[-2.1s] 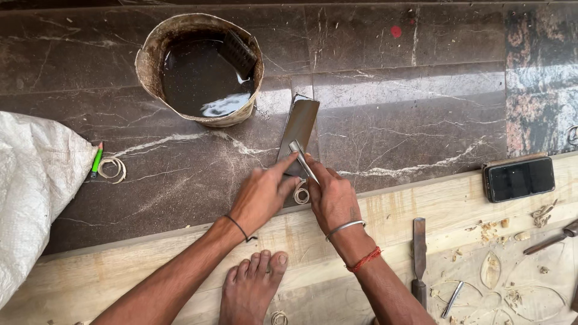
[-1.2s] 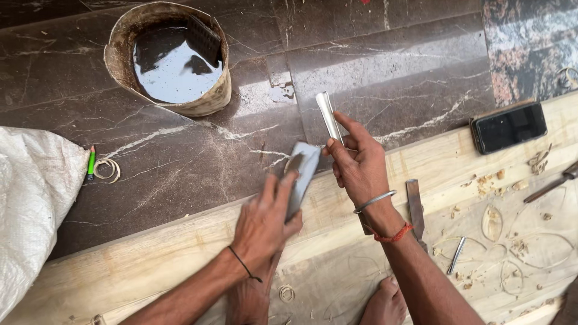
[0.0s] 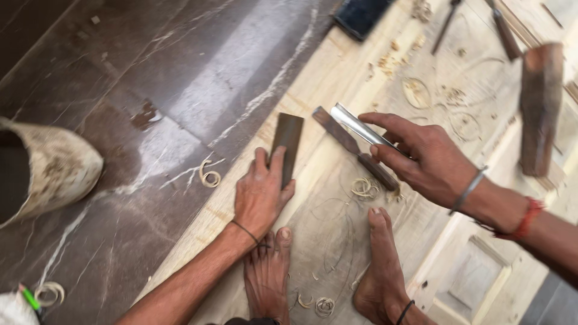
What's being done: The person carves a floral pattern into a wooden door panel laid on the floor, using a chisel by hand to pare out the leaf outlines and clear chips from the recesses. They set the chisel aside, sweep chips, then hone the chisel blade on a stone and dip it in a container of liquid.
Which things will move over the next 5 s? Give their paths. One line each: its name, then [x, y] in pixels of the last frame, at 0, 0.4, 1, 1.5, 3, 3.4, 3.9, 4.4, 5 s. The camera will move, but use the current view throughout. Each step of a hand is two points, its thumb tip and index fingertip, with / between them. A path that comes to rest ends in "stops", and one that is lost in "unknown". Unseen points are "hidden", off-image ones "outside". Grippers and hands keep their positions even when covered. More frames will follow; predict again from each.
dark rectangular sharpening stone: [285, 151] [291, 153] [302, 150] [303, 149] [291, 117] stops
shiny steel gouge with wooden handle: [394, 150] [452, 194] [356, 189] [388, 166] [295, 179] [298, 183] [300, 162] [306, 181] [304, 176]
left hand: [294, 184]/[280, 148] [298, 185]/[285, 147] [301, 180]/[294, 156] [294, 160]/[292, 150] [284, 183]/[285, 159] [291, 191]/[291, 163] [295, 188]/[292, 156] [299, 182]/[298, 152] [299, 184]/[299, 151]
right hand: [372, 148]/[362, 117] [427, 202]/[404, 166] [342, 164]/[323, 155] [371, 144]/[353, 128] [290, 185]/[294, 161] [295, 184]/[296, 162] [301, 180]/[301, 153] [304, 180]/[302, 154] [301, 168]/[304, 141]

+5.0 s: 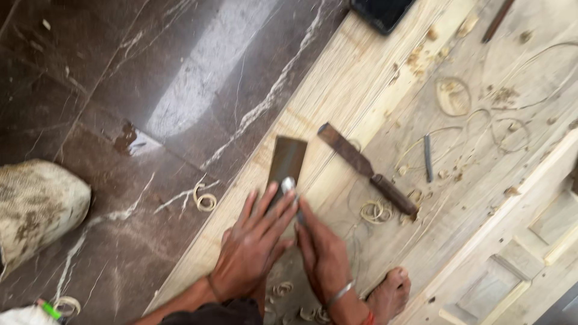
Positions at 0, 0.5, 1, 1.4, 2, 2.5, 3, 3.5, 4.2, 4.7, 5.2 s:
shiny steel gouge with wooden handle: [303, 224] [307, 190] [302, 224] [302, 202] [300, 219] [302, 203] [301, 215] [302, 214] [307, 228] [314, 191] [306, 230]
left hand: [297, 231]/[298, 192] [299, 229]/[297, 184] [301, 238]/[298, 190] [298, 232]/[297, 188] [298, 236]/[296, 190] [298, 233]/[296, 186] [296, 233]/[292, 188] [295, 234]/[294, 190] [302, 230]/[297, 184] [302, 220]/[296, 178] [298, 233]/[295, 189]

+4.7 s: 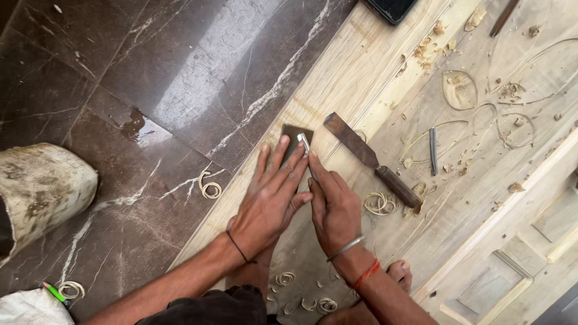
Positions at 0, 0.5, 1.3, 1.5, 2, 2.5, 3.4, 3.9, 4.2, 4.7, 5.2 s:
shiny steel gouge with wooden handle: [319, 180] [310, 217] [311, 188] [310, 204] [308, 208] [310, 195] [304, 220] [309, 190] [313, 187] [309, 220] [315, 185]
left hand: [307, 207]/[301, 166] [302, 220]/[299, 177] [308, 218]/[304, 175] [309, 222]/[304, 175] [308, 226]/[304, 174] [309, 226]/[304, 172] [303, 233]/[302, 181] [303, 223]/[302, 173] [298, 220]/[300, 173] [301, 228]/[301, 179] [302, 211]/[300, 170]
right hand: [311, 197]/[310, 167] [303, 206]/[307, 175] [307, 199]/[305, 182] [306, 196]/[303, 182] [305, 193]/[299, 184] [304, 195]/[297, 183] [303, 201]/[296, 189] [304, 197]/[301, 181] [303, 197]/[302, 181] [303, 202]/[306, 184] [308, 197]/[312, 183]

